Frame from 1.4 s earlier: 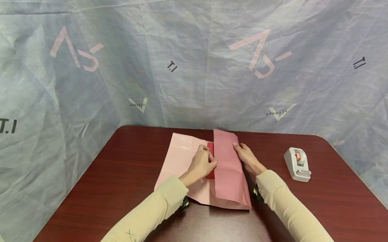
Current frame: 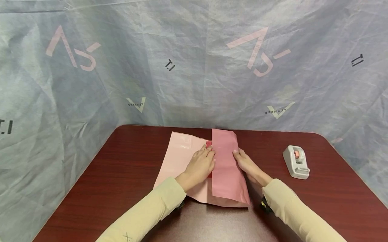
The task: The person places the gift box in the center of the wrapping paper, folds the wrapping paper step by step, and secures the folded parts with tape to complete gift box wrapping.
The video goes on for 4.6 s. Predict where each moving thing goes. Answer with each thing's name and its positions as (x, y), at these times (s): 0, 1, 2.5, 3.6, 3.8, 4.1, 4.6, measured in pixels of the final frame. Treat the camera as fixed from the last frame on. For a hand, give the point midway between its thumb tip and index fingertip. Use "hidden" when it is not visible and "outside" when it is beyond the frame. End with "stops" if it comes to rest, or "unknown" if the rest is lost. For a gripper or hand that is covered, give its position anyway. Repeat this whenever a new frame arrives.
left hand: (216, 156) (216, 156) (214, 155) (201, 150) (184, 148) (169, 152) (164, 157)
right hand: (237, 148) (241, 174) (235, 151) (232, 149) stops

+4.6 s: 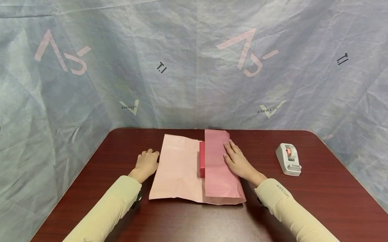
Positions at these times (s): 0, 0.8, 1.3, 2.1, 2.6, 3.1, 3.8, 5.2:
pink wrapping paper: (202, 168) (209, 167) (216, 166) stops
left hand: (158, 159) (180, 158) (191, 154) (201, 157) (205, 154) unknown

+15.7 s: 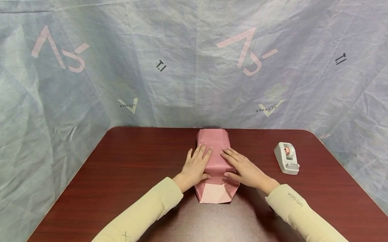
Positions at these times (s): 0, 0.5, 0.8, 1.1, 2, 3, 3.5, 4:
right hand: (224, 165) (233, 165) (230, 168) (229, 168) (224, 167) stops

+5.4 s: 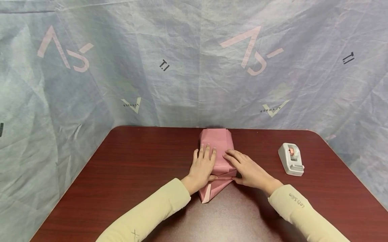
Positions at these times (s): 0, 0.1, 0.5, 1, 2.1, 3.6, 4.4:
left hand: (217, 164) (217, 164) (217, 164) (217, 164) (217, 164) (203, 166) (208, 167)

